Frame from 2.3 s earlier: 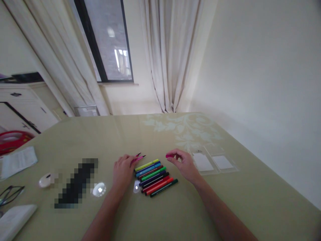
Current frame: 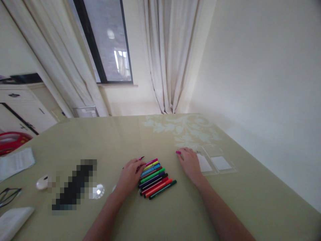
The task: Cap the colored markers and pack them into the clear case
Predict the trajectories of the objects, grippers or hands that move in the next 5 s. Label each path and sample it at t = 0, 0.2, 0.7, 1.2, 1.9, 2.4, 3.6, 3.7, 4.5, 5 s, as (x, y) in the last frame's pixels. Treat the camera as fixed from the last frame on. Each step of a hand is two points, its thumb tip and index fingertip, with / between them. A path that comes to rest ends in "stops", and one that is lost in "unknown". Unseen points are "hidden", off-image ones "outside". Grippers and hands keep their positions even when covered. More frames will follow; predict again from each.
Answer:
clear plastic marker case: (212, 162) (212, 162) (212, 162) (212, 162) (212, 162) (212, 162) (200, 166) (193, 166) (181, 168) (182, 170)
dark green marker: (163, 189) (163, 189) (163, 189) (163, 189) (163, 189) (163, 189) (163, 183) (162, 181) (150, 173) (151, 164)
orange marker: (158, 188) (158, 188) (158, 188) (158, 188) (158, 188) (158, 188) (160, 181) (159, 180) (151, 171) (140, 182)
red marker: (155, 186) (155, 186) (155, 186) (155, 186) (155, 186) (155, 186) (159, 179) (158, 178) hidden hidden
black marker: (154, 183) (154, 183) (154, 183) (154, 183) (154, 183) (154, 183) (160, 175) (158, 175) hidden hidden
bright green marker: (152, 176) (152, 176) (152, 176) (152, 176) (152, 176) (152, 176) (160, 170) (158, 169) (147, 164) (144, 168)
light blue marker: (149, 171) (149, 171) (149, 171) (149, 171) (149, 171) hidden hidden hidden (126, 169) (135, 165)
dark blue marker: (148, 169) (148, 169) (148, 169) hidden hidden hidden hidden hidden (125, 173) (134, 172)
yellow marker: (149, 166) (149, 166) (149, 166) (149, 166) (149, 166) (149, 166) (153, 163) (152, 162) (129, 163) (133, 161)
dark magenta marker: (148, 164) (148, 164) (148, 164) (148, 164) (148, 164) (148, 164) (145, 166) (144, 165) (133, 159) (133, 158)
pink marker: (137, 161) (136, 161) (143, 159) (150, 163) (152, 166) (154, 167) (138, 166) (137, 164) (133, 156) (133, 156)
dark magenta marker cap: (155, 160) (155, 160) (155, 160) (155, 160) (155, 160) (155, 160) (154, 158) (153, 157) (142, 153) (142, 153)
pink marker cap: (178, 153) (178, 155) (171, 153) (166, 158) (162, 163) (162, 164) (148, 159) (148, 158) (141, 151) (142, 152)
left hand: (144, 164)/(147, 165) (141, 161)/(142, 163) (142, 160)/(142, 160) (149, 164)/(148, 164) (152, 166)/(154, 164) (153, 167)/(155, 166) (166, 183)/(157, 160) (164, 181)/(156, 160) (153, 173)/(152, 170) (152, 161)/(152, 166)
right hand: (179, 153)/(177, 152) (178, 155)/(177, 156) (170, 154)/(169, 154) (164, 160)/(163, 159) (163, 162)/(163, 162) (161, 166)/(163, 164) (195, 154)/(193, 151) (192, 154)/(189, 152) (179, 156)/(178, 154) (171, 152)/(169, 153)

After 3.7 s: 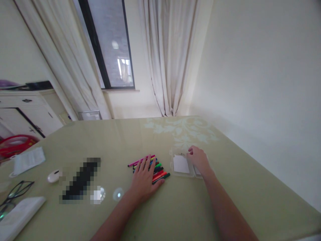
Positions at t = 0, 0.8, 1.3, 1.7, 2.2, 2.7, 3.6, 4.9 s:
clear plastic marker case: (191, 165) (179, 167) (179, 167) (181, 168) stops
dark green marker: (161, 179) (151, 171) (151, 161) (160, 158) (166, 157) (167, 165) (165, 168) (164, 168)
orange marker: (159, 177) (151, 168) (140, 175) (140, 175) (140, 175) (140, 175) (140, 175) (172, 161)
red marker: (157, 174) hidden hidden (138, 172) stops
black marker: (157, 171) hidden hidden (139, 169) stops
bright green marker: (157, 166) (147, 160) (144, 161) (139, 163) stops
light blue marker: hidden (128, 166) (136, 162) stops
dark blue marker: hidden (127, 165) (135, 159) stops
yellow marker: (152, 159) (130, 161) (134, 158) stops
dark magenta marker: (144, 161) (134, 157) stops
pink marker: (138, 162) (134, 154) stops
dark magenta marker cap: (153, 156) (143, 152) stops
pink marker cap: (148, 157) (142, 150) stops
left hand: (163, 179)/(156, 159) (153, 171)/(152, 169) (152, 159)/(152, 163) (154, 159)/(158, 163) (162, 171)/(161, 165) (166, 185)/(166, 171) (164, 176)/(166, 172) (166, 177)/(166, 170)
right hand: (190, 154)/(188, 152) (178, 156)/(177, 154) (170, 151)/(168, 152) (167, 150)/(167, 148) (172, 148)/(172, 145) (168, 154)/(167, 151) (166, 160)/(165, 162) (174, 148)/(172, 148)

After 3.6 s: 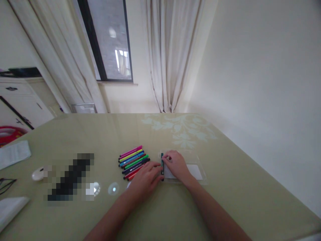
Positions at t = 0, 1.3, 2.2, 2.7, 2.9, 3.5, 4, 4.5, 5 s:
orange marker: (134, 177) (170, 160) (167, 168) stops
red marker: (135, 173) (135, 173) (135, 173) (135, 173) (135, 173) (148, 163) (160, 160) (159, 159) (172, 163)
left hand: (161, 175)/(163, 170) (164, 176)/(164, 168) (165, 186)/(168, 173) (165, 186)/(168, 175) (163, 180)/(166, 172) (151, 160)/(151, 165) (156, 162)/(159, 161) (158, 165)/(156, 162) (167, 187)/(168, 171)
right hand: (163, 158)/(162, 160) (173, 146)/(171, 146) (167, 156)/(166, 154) (166, 160)/(164, 160) (165, 159)/(164, 159) (161, 156)/(160, 157) (167, 149)/(165, 148) (164, 151)/(163, 147) (172, 148)/(169, 147)

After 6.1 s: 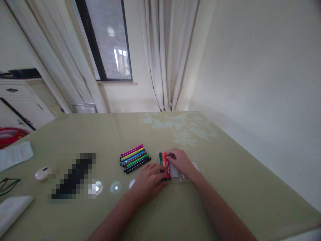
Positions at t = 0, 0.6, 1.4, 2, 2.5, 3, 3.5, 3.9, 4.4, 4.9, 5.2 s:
black marker: (138, 165) (132, 169) (162, 160) (169, 165) stops
purple marker: (136, 164) (136, 164) (136, 164) (136, 164) (136, 164) (144, 162) (159, 158) (166, 156) (164, 158) (170, 165) (169, 166)
left hand: (167, 183)/(168, 178) (157, 168)/(160, 166) (162, 169)/(162, 164) (164, 181)/(172, 171) (166, 179)/(171, 170) (145, 161)/(144, 162) (155, 160)/(159, 164) (162, 166)/(163, 162) (162, 169)/(161, 163) (164, 182)/(167, 164) (165, 182)/(171, 170)
right hand: (168, 157)/(165, 157) (167, 158)/(165, 156) (169, 147)/(168, 146) (168, 153)/(167, 150) (168, 156)/(166, 158) (167, 151)/(167, 154) (165, 148)/(164, 149) (170, 145)/(167, 145) (169, 145)/(169, 143) (167, 152)/(167, 151) (165, 155)/(164, 154)

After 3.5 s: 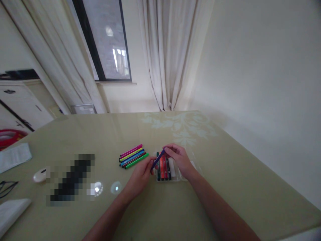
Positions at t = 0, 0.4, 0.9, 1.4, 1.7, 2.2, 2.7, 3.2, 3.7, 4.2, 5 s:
purple marker: (158, 159) (164, 157) (163, 159) (170, 165) (169, 166) stops
bright green marker: (137, 161) (137, 161) (137, 161) (137, 161) (137, 161) (137, 161) (140, 159) (157, 159) (163, 158) (170, 165) (168, 166)
left hand: (155, 160)/(159, 164) (161, 166)/(162, 162) (162, 169)/(161, 163) (164, 182)/(167, 164) (165, 182)/(171, 170) (165, 183)/(171, 169) (140, 159)/(141, 158) (154, 158)/(156, 164) (159, 163)/(162, 162) (164, 181)/(165, 165) (167, 181)/(174, 174)
right hand: (165, 148)/(163, 149) (170, 145)/(166, 145) (169, 145)/(169, 143) (167, 152)/(167, 151) (165, 155)/(164, 154) (166, 155)/(166, 158) (167, 152)/(167, 155) (160, 154)/(158, 154) (167, 146)/(168, 147) (167, 150)/(168, 150) (167, 156)/(165, 157)

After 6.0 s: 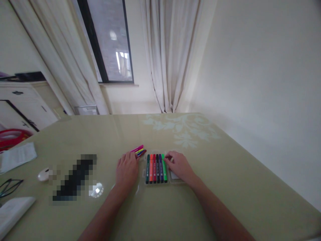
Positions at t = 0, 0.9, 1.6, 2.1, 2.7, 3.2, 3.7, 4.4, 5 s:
brown marker: (141, 154) (173, 158) (168, 168) stops
light blue marker: (134, 159) (134, 159) (134, 159) (134, 159) (137, 157) (152, 155) (170, 158) (170, 165) (169, 165)
left hand: (138, 158)/(137, 158) (166, 184)/(169, 169) (166, 184)/(171, 174) (166, 184)/(171, 174) (134, 158)/(133, 156) (149, 159)/(149, 160) (167, 181)/(167, 169) (165, 181)/(170, 169) (164, 181)/(172, 172)
right hand: (165, 159)/(165, 160) (176, 144)/(173, 144) (167, 157)/(164, 155) (168, 159)/(166, 159) (168, 156)/(167, 158) (163, 154)/(161, 154) (171, 147)/(171, 148) (170, 154)/(167, 151) (169, 159)/(167, 159)

